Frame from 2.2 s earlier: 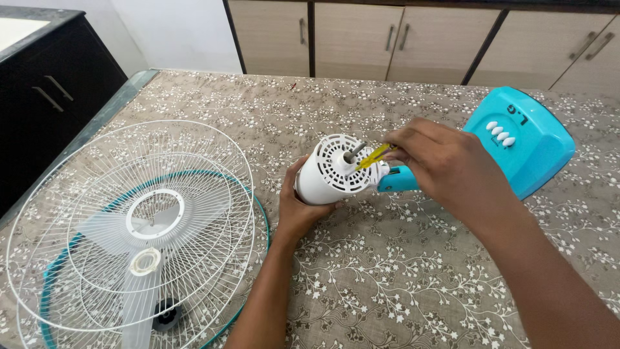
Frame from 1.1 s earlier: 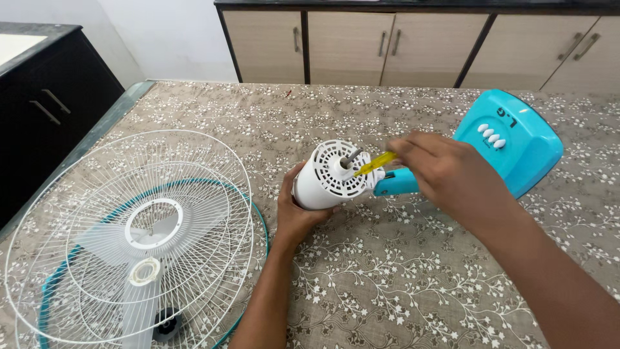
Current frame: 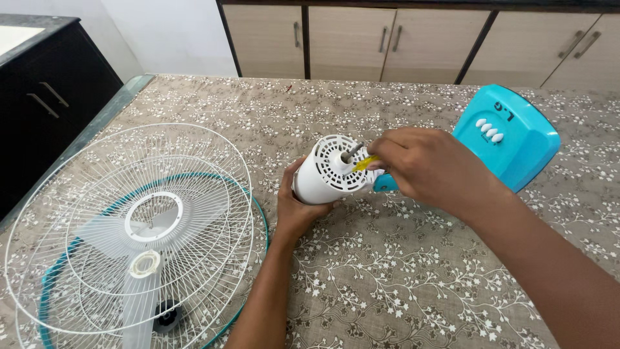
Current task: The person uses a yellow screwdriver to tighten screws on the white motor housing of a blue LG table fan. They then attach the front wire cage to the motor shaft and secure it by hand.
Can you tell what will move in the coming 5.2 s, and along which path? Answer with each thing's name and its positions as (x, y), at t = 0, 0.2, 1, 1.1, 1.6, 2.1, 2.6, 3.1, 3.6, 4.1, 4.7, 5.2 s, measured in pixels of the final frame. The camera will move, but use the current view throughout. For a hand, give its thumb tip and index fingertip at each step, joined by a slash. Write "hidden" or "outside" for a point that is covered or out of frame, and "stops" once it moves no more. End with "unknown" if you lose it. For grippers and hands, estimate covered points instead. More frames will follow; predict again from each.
yellow screwdriver: (368, 162) (373, 160) (381, 162) (377, 155) (360, 151) (354, 150) (370, 152) (384, 165) (380, 166) (372, 167) (374, 168) (397, 174)
right hand: (383, 165)/(378, 152) (386, 163)/(382, 150) (393, 161)/(391, 152) (391, 160)/(388, 145) (367, 155)/(370, 140) (358, 145)/(369, 142) (375, 145)/(381, 142) (397, 167)/(395, 156) (397, 168)/(392, 156) (391, 166)/(384, 159) (384, 165)/(386, 156) (411, 170)/(407, 166)

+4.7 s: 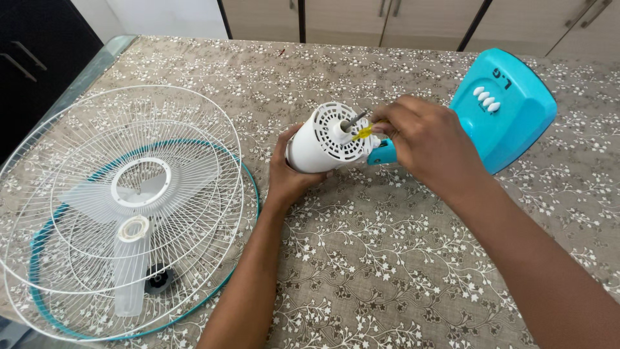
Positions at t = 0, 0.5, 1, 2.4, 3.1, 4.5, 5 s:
blue table fan with white motor housing: (330, 139) (332, 142) (326, 135) (318, 156) (307, 140) (319, 139) (326, 150)
yellow screwdriver: (366, 132) (390, 141) (413, 198) (408, 210) outside (509, 229) (399, 153)
left hand: (331, 175)/(302, 127) (330, 179)/(304, 128) (328, 171)/(298, 126) (332, 175)/(308, 126) (331, 170)/(322, 143) (338, 170)/(324, 134) (340, 174)/(316, 126)
right hand: (376, 129)/(379, 119) (404, 137)/(401, 134) (435, 178)/(425, 185) (401, 175)/(393, 176) outside (480, 217)/(483, 209) (370, 149)/(362, 138)

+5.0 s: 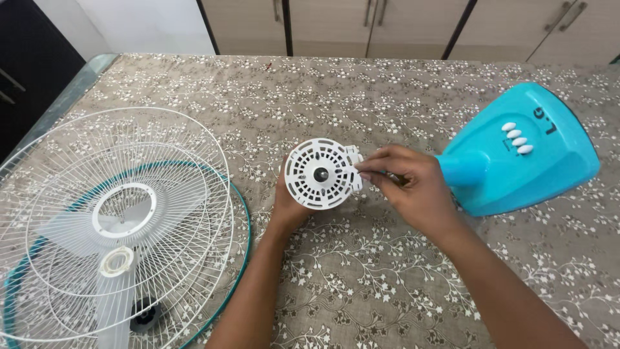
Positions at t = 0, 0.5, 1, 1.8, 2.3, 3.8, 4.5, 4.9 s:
yellow screwdriver: (400, 180) (378, 178) hidden hidden hidden hidden hidden (398, 153)
small metal screw: (356, 172) (339, 174) (335, 172) (330, 174) (334, 174) (338, 176) (337, 177) (343, 166)
right hand: (369, 177)/(360, 166) (346, 182)/(346, 169) (341, 182)/(343, 170) (338, 182)/(338, 173) (342, 183)/(342, 171) (349, 177)/(350, 172) (348, 178)/(345, 169) (398, 155)/(398, 127)

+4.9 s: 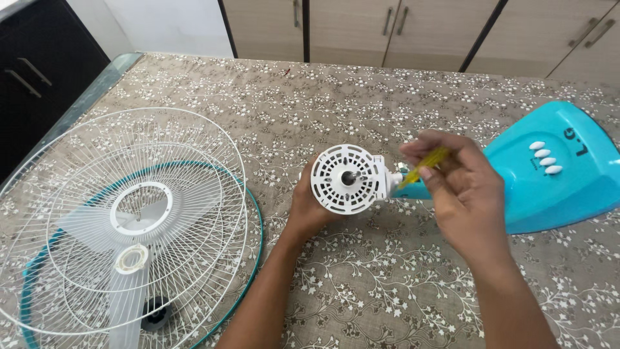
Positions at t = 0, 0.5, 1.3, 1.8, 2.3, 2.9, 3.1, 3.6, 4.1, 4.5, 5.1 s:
yellow screwdriver: (422, 167) (390, 153) (388, 152) (388, 152) (379, 155) (389, 154) (392, 154) (399, 158) (397, 159) (391, 160) (389, 163)
right hand: (422, 169)/(424, 140) (384, 159)/(390, 136) (383, 158)/(385, 131) (382, 157)/(382, 131) (365, 162)/(375, 138) (377, 161)/(392, 136) (380, 161)/(396, 137) (392, 163)/(411, 141) (390, 165)/(408, 143) (381, 164)/(396, 144) (401, 165)/(406, 150)

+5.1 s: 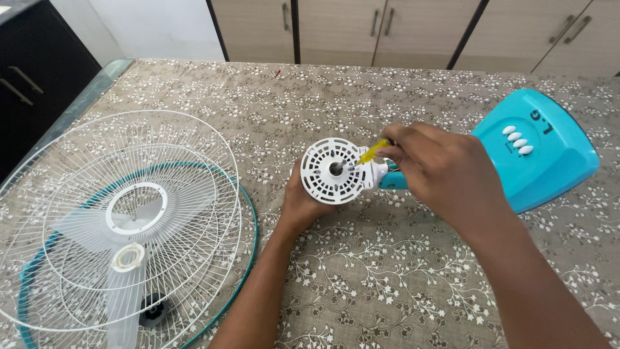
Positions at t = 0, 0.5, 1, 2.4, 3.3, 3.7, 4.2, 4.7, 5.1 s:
yellow screwdriver: (373, 152) (370, 160) (364, 166) (382, 162) (381, 171) (378, 172) (374, 173) (377, 164) (386, 167)
small metal screw: (351, 168) (352, 171) (352, 168) (359, 177) (357, 175) (357, 175) (357, 177) (358, 172) (358, 172)
right hand: (385, 153)/(388, 139) (373, 154)/(384, 137) (368, 159)/(399, 162) (378, 150)/(396, 151) (398, 181)/(395, 169) (385, 175)/(410, 172) (379, 172)/(401, 169) (384, 172)/(394, 158) (382, 176)/(403, 161)

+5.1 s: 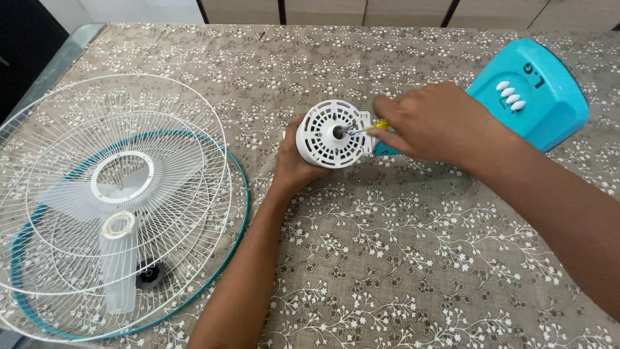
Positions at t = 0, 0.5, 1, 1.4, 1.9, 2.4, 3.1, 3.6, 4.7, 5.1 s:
blue table fan with white motor housing: (332, 134) (333, 137) (334, 140) stops
yellow screwdriver: (380, 125) (371, 129) (371, 128) (377, 132) (369, 135) (375, 137) (394, 140) (382, 138) (388, 142) (375, 136)
right hand: (375, 134)/(396, 119) (375, 137)/(399, 131) (394, 133)/(393, 127) (377, 139)/(400, 130) (387, 142)/(395, 134) (390, 144)/(385, 131) (391, 150)/(398, 130) (407, 150)/(397, 136) (391, 157)/(399, 135) (404, 147)/(390, 130)

